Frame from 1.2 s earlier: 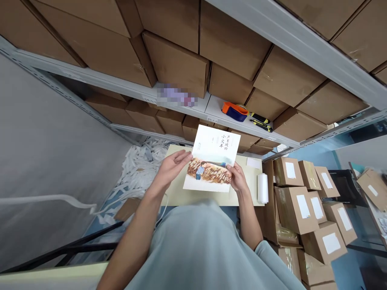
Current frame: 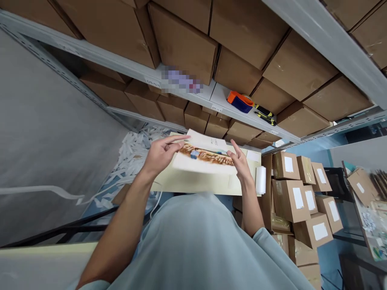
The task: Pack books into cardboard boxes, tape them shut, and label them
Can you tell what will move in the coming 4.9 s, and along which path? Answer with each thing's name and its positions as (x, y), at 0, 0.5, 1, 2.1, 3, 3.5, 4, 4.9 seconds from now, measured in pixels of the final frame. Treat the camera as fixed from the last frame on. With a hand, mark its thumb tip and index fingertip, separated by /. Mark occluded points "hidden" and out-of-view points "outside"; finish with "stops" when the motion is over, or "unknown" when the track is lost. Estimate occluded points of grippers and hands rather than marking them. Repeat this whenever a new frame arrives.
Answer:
white book with illustrated cover: (206, 154) (189, 160) (179, 148) (186, 148) (186, 148) (186, 148) (186, 148) (181, 147)
roll of white foam wrap: (261, 180) (261, 180) (261, 180) (262, 175) (223, 170) (248, 173) (261, 174) (261, 178)
left hand: (186, 141)/(188, 140) (174, 151)/(176, 151) (165, 156)/(167, 151) (232, 176)/(230, 176) (195, 168)/(191, 166) (211, 170)/(206, 172) unknown

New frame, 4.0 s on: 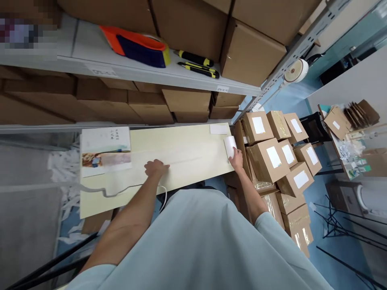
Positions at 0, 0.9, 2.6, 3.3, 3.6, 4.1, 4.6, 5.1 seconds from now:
white book with illustrated cover: (106, 150) (102, 151) (126, 173) (128, 175) (127, 175) (135, 162) (167, 164) (166, 163)
right hand: (231, 157)/(233, 147) (109, 182)/(110, 171) (142, 177)/(148, 176) (147, 177)/(153, 170) (128, 193)/(132, 185) (134, 185)/(137, 181) (188, 173)/(187, 172) (175, 179)/(182, 171)

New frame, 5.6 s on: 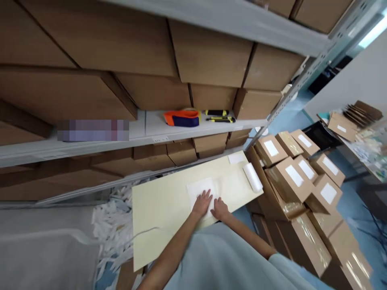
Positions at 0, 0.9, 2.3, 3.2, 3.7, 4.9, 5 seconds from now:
yellow and black utility knife: (221, 120) (223, 122) (228, 181) (215, 183) (218, 191) (231, 175) (230, 155)
left hand: (207, 202)/(214, 197) (210, 160)/(212, 158) (213, 188)/(210, 179) (210, 188)/(211, 179) (212, 187)/(211, 179) (210, 170)/(211, 164) (211, 157)/(213, 151)
right hand: (212, 210)/(213, 202) (221, 123)/(217, 121) (228, 185)/(229, 180) (214, 187)/(212, 179) (219, 194)/(216, 187) (233, 179)/(231, 170) (231, 160)/(230, 150)

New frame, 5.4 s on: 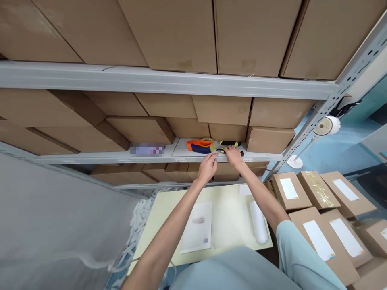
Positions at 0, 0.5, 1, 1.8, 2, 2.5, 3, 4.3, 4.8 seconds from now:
white book with illustrated cover: (197, 226) (197, 226) (197, 226) (205, 225) (204, 225) (196, 226) (186, 223) (187, 206) (190, 196)
roll of white foam wrap: (259, 222) (261, 211) (268, 208) (266, 215) stops
left hand: (215, 159)/(220, 155) (217, 226)/(217, 217) (218, 230)/(219, 217) (196, 232)/(193, 227) (198, 236)/(198, 229) (189, 250)/(196, 238) (181, 226)/(188, 224) (174, 217)/(182, 214) (182, 218)/(186, 209)
right hand: (230, 153)/(225, 151) (251, 210)/(254, 198) (265, 213)/(269, 200) (215, 222)/(218, 225) (218, 223)/(218, 226) (203, 224)/(208, 222) (188, 227)/(189, 223) (196, 209)/(199, 208) (168, 216)/(182, 202)

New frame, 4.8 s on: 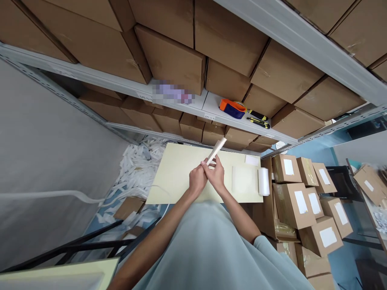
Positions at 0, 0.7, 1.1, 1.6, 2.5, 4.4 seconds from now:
white book with illustrated cover: (216, 151) (208, 162) (209, 161) (212, 154) (213, 158) (174, 160)
left hand: (208, 167)/(209, 161) (195, 160)/(195, 163) (196, 160)/(198, 164) (209, 169)/(210, 165) (205, 157)/(201, 156) (168, 162)/(167, 158)
right hand: (202, 163)/(210, 154) (218, 164)/(216, 163) (218, 161)/(221, 158) (202, 164)/(204, 160) (221, 165)/(221, 164) unknown

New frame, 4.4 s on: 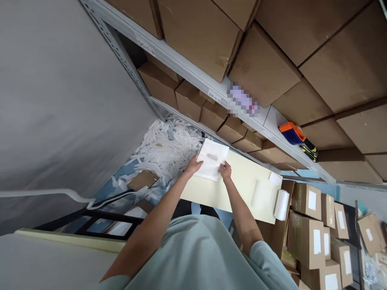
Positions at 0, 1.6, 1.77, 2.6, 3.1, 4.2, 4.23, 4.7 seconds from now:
brown cardboard box: hidden hidden hidden hidden hidden (296, 232) (296, 231) (289, 220)
left hand: (206, 160)/(204, 155) outside unknown

